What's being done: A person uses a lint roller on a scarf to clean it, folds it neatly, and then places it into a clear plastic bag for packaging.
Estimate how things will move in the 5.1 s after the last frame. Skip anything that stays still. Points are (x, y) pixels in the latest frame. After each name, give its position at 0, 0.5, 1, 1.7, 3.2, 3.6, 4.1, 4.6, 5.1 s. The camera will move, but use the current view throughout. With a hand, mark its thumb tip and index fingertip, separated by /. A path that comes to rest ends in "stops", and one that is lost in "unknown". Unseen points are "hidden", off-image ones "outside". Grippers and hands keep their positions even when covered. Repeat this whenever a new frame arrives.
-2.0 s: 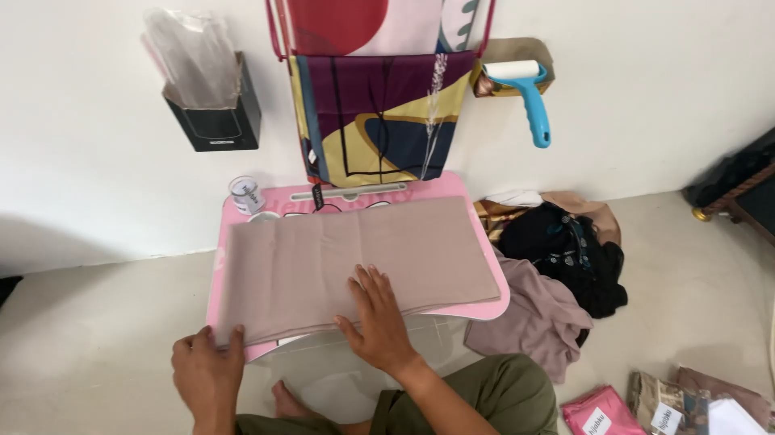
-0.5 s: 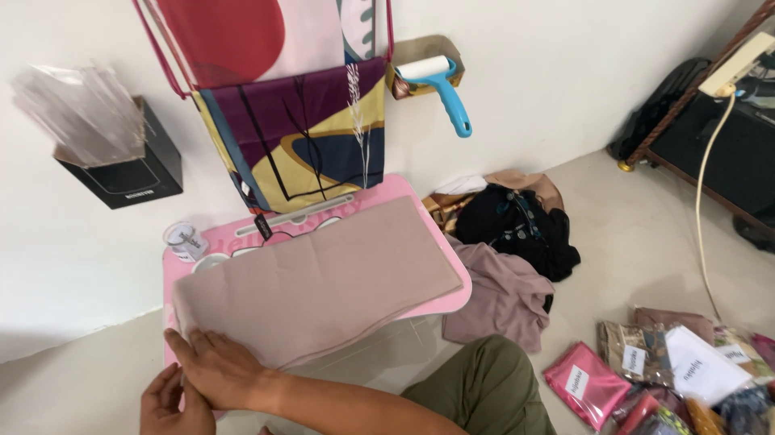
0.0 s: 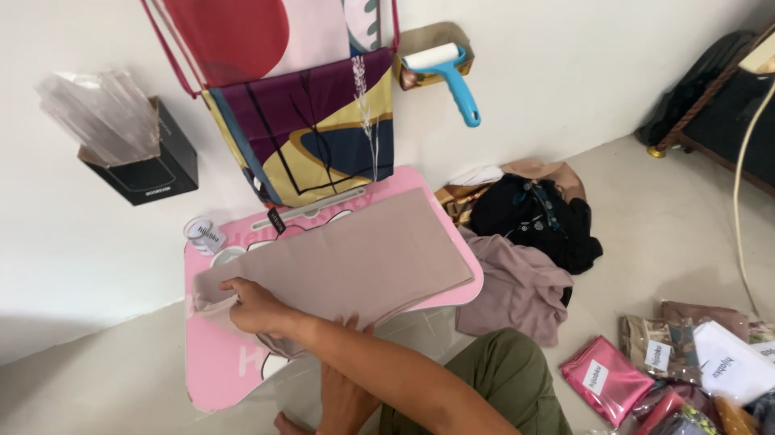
dusty pink scarf: (345, 268) (356, 261) (363, 263) (377, 260) (382, 256) (382, 253) (384, 252) stops
left hand: (364, 383)/(351, 351) (392, 349)/(364, 311) (385, 350)/(367, 316) (389, 348)/(375, 317) (372, 334)/(364, 312) (376, 335)/(367, 308) (373, 336)/(364, 315) (465, 320)/(436, 270) (466, 324)/(438, 271)
right hand: (238, 307)/(220, 286) (400, 257)/(401, 234) (386, 249)/(381, 230) (434, 259)/(421, 239) (438, 259)/(440, 242) (437, 262)/(439, 244) (436, 262)/(442, 242) (437, 259)/(445, 237) (417, 210)/(435, 193)

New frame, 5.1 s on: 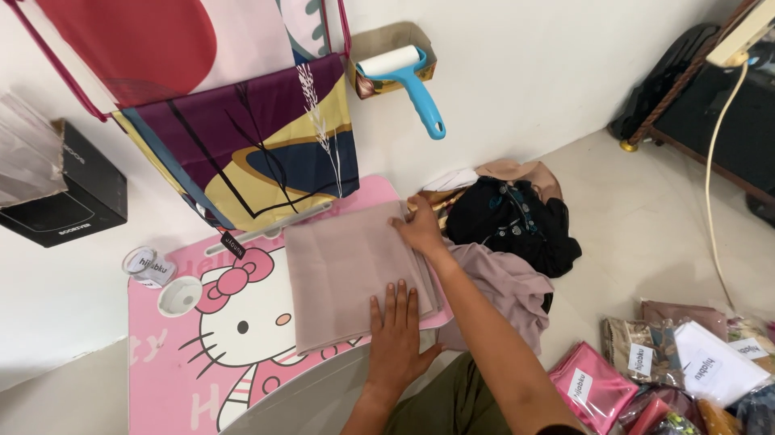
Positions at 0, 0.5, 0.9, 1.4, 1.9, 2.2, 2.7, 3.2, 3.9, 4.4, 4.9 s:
dusty pink scarf: (357, 275) (360, 274) (358, 266) (352, 270) (350, 275) (345, 276) (342, 278) (349, 273) (347, 279) (331, 278) (323, 284)
blue lint roller: (408, 82) (408, 82) (408, 82) (408, 82) (408, 82) (408, 82) (408, 82) (408, 82) (438, 61) (405, 282) (342, 219)
left hand: (446, 344)/(413, 290) (443, 340)/(415, 286) (407, 306)/(383, 270) (371, 305)/(343, 279) (332, 265)/(315, 241) (332, 277)/(294, 261) (348, 295)/(311, 270) (348, 294)/(311, 264) (338, 305)/(306, 276) (351, 332)/(318, 298) (350, 333)/(317, 299)
right hand: (389, 219)/(409, 199) (401, 203)/(410, 191) (390, 239)/(397, 216) (382, 279)/(381, 245) (388, 302)/(381, 270) (389, 276)/(391, 245) (366, 253)/(370, 223) (469, 159)/(461, 164) (452, 111)/(461, 73) (429, 308)/(419, 281) (362, 231)/(352, 210)

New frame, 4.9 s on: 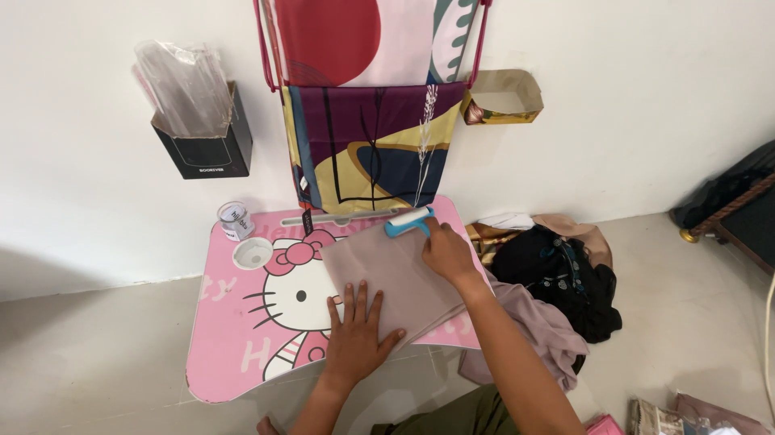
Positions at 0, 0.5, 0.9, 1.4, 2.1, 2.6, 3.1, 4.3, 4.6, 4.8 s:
blue lint roller: (415, 226) (468, 289) (432, 293) (396, 252) (382, 303) (368, 285) (415, 318) (430, 280) (398, 239) (432, 274)
left hand: (402, 330)/(379, 291) (402, 332)/(379, 292) (389, 338)/(373, 306) (388, 337)/(372, 307) (337, 327)/(319, 293) (329, 325)/(317, 292) (369, 329)/(344, 296) (388, 338)/(368, 310) stops
right hand: (432, 241)/(426, 220) (492, 315)/(484, 286) (455, 315)/(445, 290) (416, 273)/(407, 251) (401, 329)/(394, 303) (385, 310)/(378, 287) (436, 346)/(429, 316) (452, 302)/(443, 279) (416, 254)/(412, 234) (455, 296)/(446, 271)

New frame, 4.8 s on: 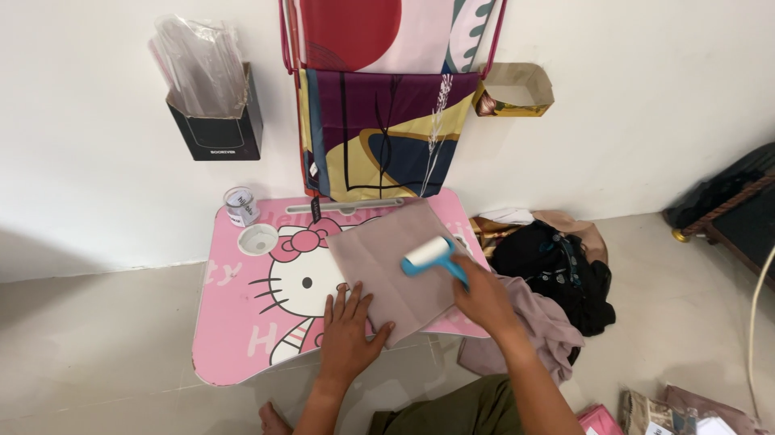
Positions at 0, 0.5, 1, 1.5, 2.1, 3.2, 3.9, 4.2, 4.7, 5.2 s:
dusty pink scarf: (400, 268) (398, 266) (403, 265) (403, 267) (399, 263) (412, 269) (393, 285) (395, 288) (385, 280) (387, 280)
blue lint roller: (437, 261) (459, 261) (455, 237) (498, 286) (644, 134) (534, 116) stops
left hand: (391, 323)/(371, 296) (390, 325)/(370, 298) (391, 325)/(372, 297) (388, 325)/(370, 297) (380, 309)/(365, 282) (382, 340)/(406, 312) (339, 352)/(363, 332) (340, 328)/(356, 308) (333, 262)/(326, 264) (336, 267)/(320, 258)
right hand: (459, 282)/(451, 258) (477, 280)/(472, 259) (476, 254)/(468, 233) (516, 312)/(514, 285) (644, 170)/(660, 145) (542, 204)/(550, 201) (449, 335)/(433, 306) (466, 326)/(456, 309) (435, 256)/(440, 254) (445, 258)/(448, 255)

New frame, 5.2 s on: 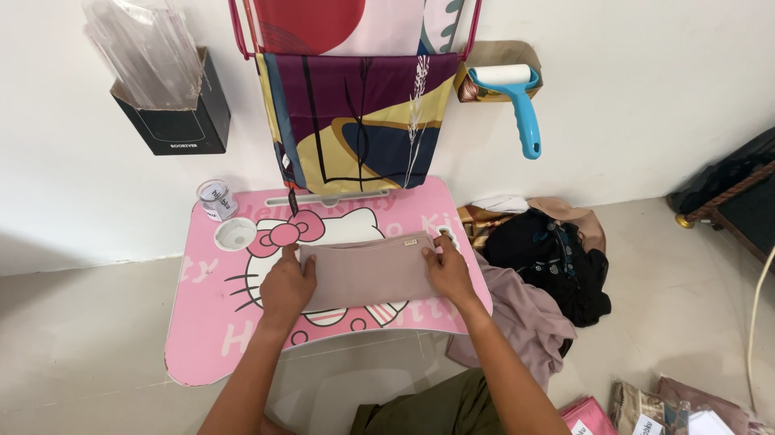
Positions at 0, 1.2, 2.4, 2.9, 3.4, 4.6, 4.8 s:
blue lint roller: (516, 98) (516, 98) (516, 98) (516, 98) (516, 96) (373, 225) (369, 211)
left hand: (310, 261)/(295, 251) (339, 281)/(319, 253) (349, 317)/(339, 305) unknown
right hand: (427, 251)/(431, 247) (395, 274)/(403, 245) (453, 325)/(469, 300) (486, 279)/(478, 281) (516, 121)/(525, 114) (381, 242)/(384, 220) (383, 225)/(383, 204)

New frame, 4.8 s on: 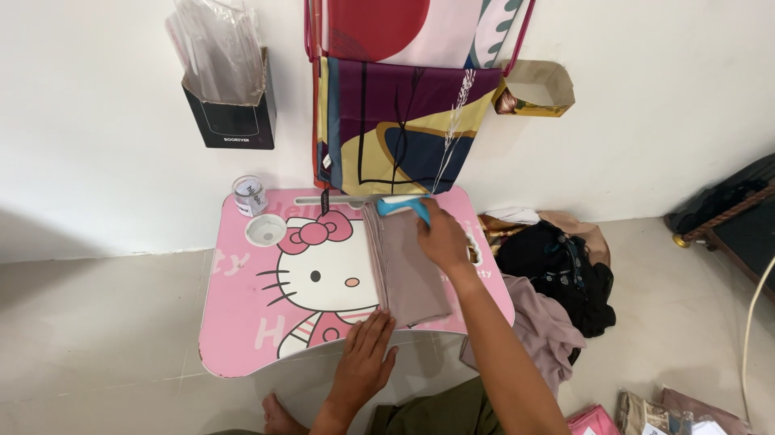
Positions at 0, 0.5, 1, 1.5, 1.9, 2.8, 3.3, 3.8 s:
blue lint roller: (409, 207) (415, 294) (379, 214) (447, 310) (428, 253) (519, 234) (569, 101) (544, 113)
right hand: (421, 221)/(421, 201) (427, 320)/(429, 293) (389, 228)/(388, 209) (459, 346)/(463, 315) (436, 281)/(440, 257) (525, 256)/(532, 242) (557, 131)/(578, 115) (555, 156)/(585, 140)

